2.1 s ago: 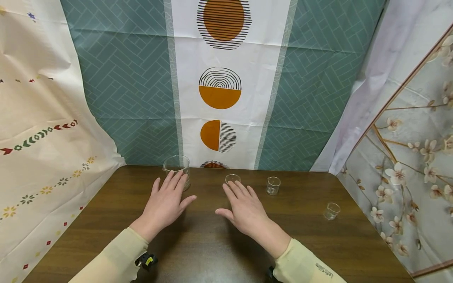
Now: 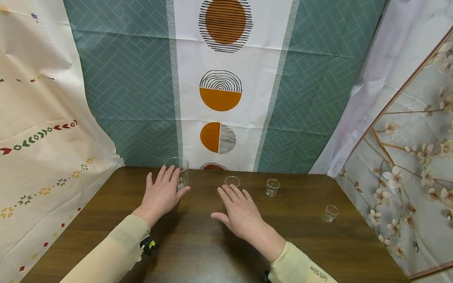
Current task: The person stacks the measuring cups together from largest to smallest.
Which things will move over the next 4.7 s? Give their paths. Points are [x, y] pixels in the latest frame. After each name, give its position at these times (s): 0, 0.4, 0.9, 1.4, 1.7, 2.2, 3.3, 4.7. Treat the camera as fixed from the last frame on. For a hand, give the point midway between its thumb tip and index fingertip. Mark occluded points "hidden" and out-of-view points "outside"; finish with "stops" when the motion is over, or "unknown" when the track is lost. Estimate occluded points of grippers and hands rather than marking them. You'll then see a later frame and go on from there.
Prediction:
large glass beaker: [177, 174] [177, 174] [181, 178] [186, 182] [187, 184] hidden hidden [215, 207]
left hand: [180, 179] [181, 180] [184, 185] [187, 191] [189, 193] unknown
right hand: [213, 202] [214, 202] [216, 203] [218, 202] [219, 203] [220, 204] [222, 205] [227, 202]

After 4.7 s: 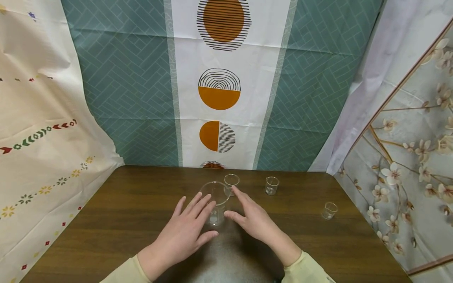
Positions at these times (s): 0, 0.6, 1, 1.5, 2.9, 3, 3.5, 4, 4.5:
large glass beaker: [214, 204] [218, 206] [221, 208] [220, 208] [223, 215] [223, 215] [225, 217] stops
right hand: [226, 200] [227, 200] [225, 199] [224, 197] [228, 204] [228, 204] [229, 206] stops

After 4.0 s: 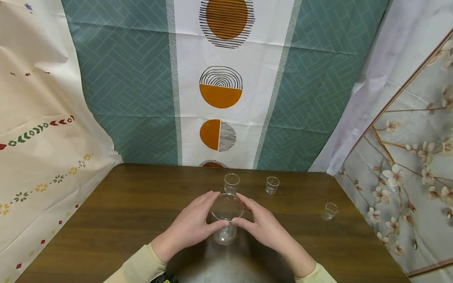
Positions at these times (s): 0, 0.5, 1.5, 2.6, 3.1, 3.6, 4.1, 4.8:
right hand: [232, 207] [231, 208] [231, 210] [233, 206] [235, 200] [238, 191] [238, 187] [236, 183]

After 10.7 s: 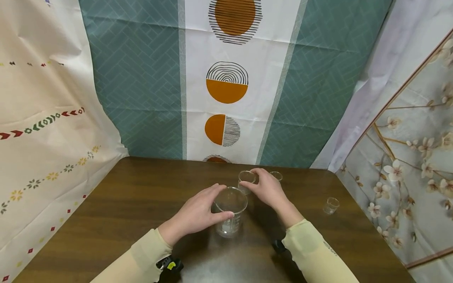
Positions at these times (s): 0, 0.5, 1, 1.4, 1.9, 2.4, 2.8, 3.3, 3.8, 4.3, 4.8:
medium glass beaker: [246, 182] [250, 185] [252, 185] [253, 184] [254, 184] [255, 182] [251, 183] [248, 186] [245, 189] [241, 192] [239, 197]
right hand: [243, 178] [248, 179] [249, 180] [250, 180] [250, 179] [250, 178] [247, 180] [243, 183] [240, 185] [237, 189] [235, 193]

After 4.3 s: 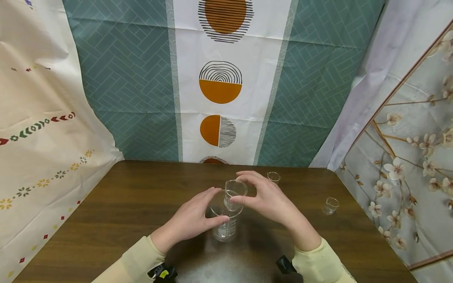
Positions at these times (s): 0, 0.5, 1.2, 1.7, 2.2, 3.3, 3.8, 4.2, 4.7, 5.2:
medium glass beaker: [235, 195] [233, 200] [232, 205] [232, 207] [230, 209] [227, 211] [226, 213] [225, 215] stops
right hand: [230, 192] [229, 196] [229, 200] [228, 203] [227, 205] [225, 206] [223, 210] [222, 211] stops

